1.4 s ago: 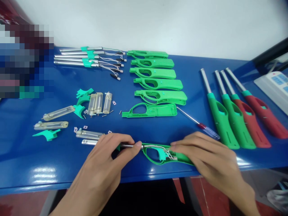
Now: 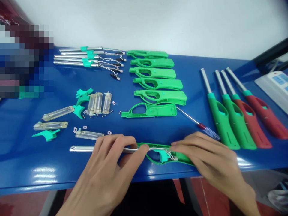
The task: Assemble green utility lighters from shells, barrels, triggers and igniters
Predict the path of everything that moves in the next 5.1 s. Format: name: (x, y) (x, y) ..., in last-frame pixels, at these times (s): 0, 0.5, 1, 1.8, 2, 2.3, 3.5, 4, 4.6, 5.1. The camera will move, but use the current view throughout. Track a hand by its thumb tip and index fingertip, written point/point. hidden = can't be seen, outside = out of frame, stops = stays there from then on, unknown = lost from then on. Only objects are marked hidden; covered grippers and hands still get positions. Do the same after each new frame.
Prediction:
silver barrel with teal collar and wires: (106, 150) (105, 152) (106, 152) (107, 153) (107, 156) (106, 156) stops
left hand: (126, 158)/(147, 148) (114, 163)/(143, 146) (126, 160)/(148, 150) (114, 161)/(145, 149) (120, 160)/(145, 150) (116, 166)/(144, 149) (119, 167)/(145, 148) (122, 165)/(144, 149) (124, 172)/(146, 154) (127, 160)/(143, 147)

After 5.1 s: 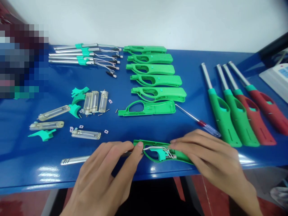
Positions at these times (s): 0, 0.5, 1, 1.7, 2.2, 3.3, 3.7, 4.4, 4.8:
silver barrel with teal collar and wires: (100, 157) (101, 156) (101, 157) (102, 157) (105, 156) (110, 152) (111, 146) (112, 141) (114, 143)
left hand: (124, 159)/(140, 146) (134, 154)/(141, 148) (132, 153)/(141, 148) (136, 150)/(141, 149) (135, 152)/(140, 146) (118, 155)/(141, 145) (120, 153)/(141, 139) (119, 150)/(142, 139) (122, 151)/(142, 137)

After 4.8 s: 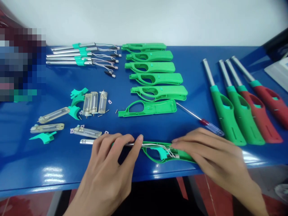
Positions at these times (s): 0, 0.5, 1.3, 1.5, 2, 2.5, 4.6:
silver barrel with teal collar and wires: (115, 143) (112, 145) (100, 154) stops
clear fuel tank: (87, 132) (87, 132) (85, 135) (89, 133) (108, 156) (204, 131) (174, 138)
left hand: (123, 152)/(143, 137) (125, 153)/(143, 139) (72, 144)/(91, 131) (78, 133)/(93, 127) (103, 166)/(128, 155) (99, 126)/(109, 130) (157, 131)/(133, 155)
right hand: (187, 147)/(172, 147) (186, 148)/(172, 148) (142, 140)/(128, 136) (144, 141)/(129, 138) (137, 162)/(112, 157) (209, 134)/(201, 128) (172, 139)/(165, 130)

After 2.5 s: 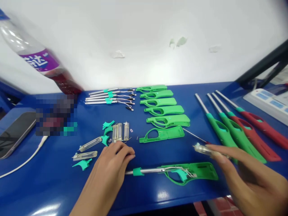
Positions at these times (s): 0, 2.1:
clear fuel tank: (211, 152) (191, 158)
left hand: (127, 150)/(133, 154) (177, 153)/(164, 172)
right hand: (214, 154)/(208, 149) (188, 161)/(182, 152)

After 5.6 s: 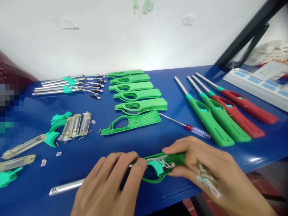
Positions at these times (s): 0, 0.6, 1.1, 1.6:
left hand: (133, 172)/(143, 163) (126, 169)/(144, 162) unknown
right hand: (171, 167)/(191, 175) (176, 166)/(187, 177) (173, 168)/(190, 177) (177, 164)/(199, 176)

